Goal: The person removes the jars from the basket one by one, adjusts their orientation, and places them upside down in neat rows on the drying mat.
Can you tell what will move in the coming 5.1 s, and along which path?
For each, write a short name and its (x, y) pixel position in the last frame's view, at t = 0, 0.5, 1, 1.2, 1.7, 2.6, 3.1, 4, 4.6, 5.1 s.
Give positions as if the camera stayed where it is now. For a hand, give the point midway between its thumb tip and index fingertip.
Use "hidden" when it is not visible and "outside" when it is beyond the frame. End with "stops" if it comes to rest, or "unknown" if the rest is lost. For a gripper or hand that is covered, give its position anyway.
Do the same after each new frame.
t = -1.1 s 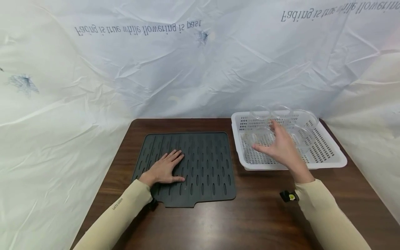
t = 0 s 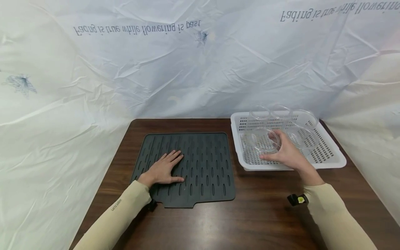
clear plastic jar: (260, 145) (260, 145) (260, 145) (260, 145) (260, 144) (260, 135) (256, 131) (250, 133) (240, 136) (235, 138)
right hand: (269, 144) (268, 145) (267, 145) (267, 145) (268, 145) (270, 132) (263, 131) (249, 133) (238, 136) (234, 137)

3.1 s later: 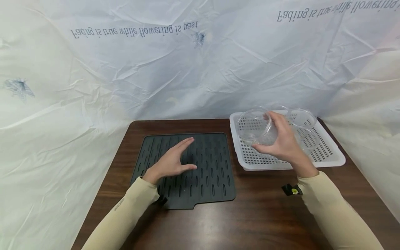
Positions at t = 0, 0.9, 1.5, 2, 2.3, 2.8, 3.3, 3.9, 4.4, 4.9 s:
clear plastic jar: (255, 131) (248, 133) (239, 136) (234, 138) (233, 139) (231, 141) (230, 143) (229, 140) (227, 135) (227, 134)
left hand: (196, 153) (205, 146) (208, 140) (212, 138) (212, 139) (215, 139) (217, 141) (211, 137) (206, 134) (204, 133)
right hand: (262, 131) (248, 133) (237, 136) (232, 137) (231, 139) (227, 142) (224, 146) (232, 133) (246, 120) (254, 120)

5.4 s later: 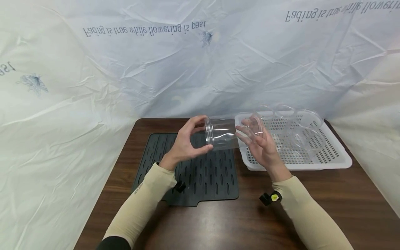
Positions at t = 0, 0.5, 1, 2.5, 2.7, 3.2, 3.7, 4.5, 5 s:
clear plastic jar: (234, 131) (232, 130) (235, 122) (219, 131) stops
left hand: (211, 131) (209, 131) (199, 146) (195, 172) unknown
right hand: (253, 125) (250, 120) (251, 109) (220, 118) (219, 119) (217, 120) (216, 120) (250, 111) (287, 117)

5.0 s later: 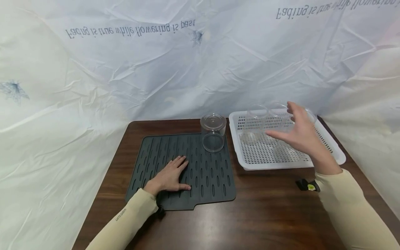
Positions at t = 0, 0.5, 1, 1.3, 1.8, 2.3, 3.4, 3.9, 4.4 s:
right hand: (281, 116) (298, 122) (306, 126) (307, 130) (310, 133) (311, 137) (308, 141) stops

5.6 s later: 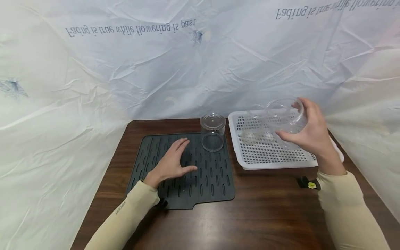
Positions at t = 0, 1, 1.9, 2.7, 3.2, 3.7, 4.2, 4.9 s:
clear plastic jar: (286, 123) (244, 125) (231, 131) (233, 131) stops
left hand: (193, 154) (210, 129) (216, 129) (218, 129) (216, 128) (213, 126) stops
right hand: (290, 117) (239, 124) (222, 133) (224, 134) (246, 114) (266, 106) (265, 116) (253, 124)

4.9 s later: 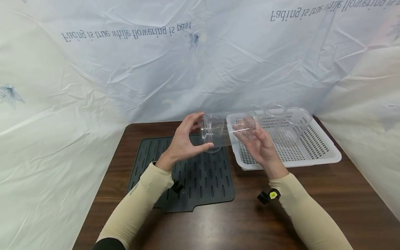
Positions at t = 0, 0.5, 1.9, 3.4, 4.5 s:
clear plastic jar: (231, 129) (231, 128) (223, 136) (212, 153) (210, 153)
left hand: (210, 129) (209, 129) (187, 161) (186, 165) unknown
right hand: (250, 125) (250, 124) (236, 125) (213, 146) (210, 145)

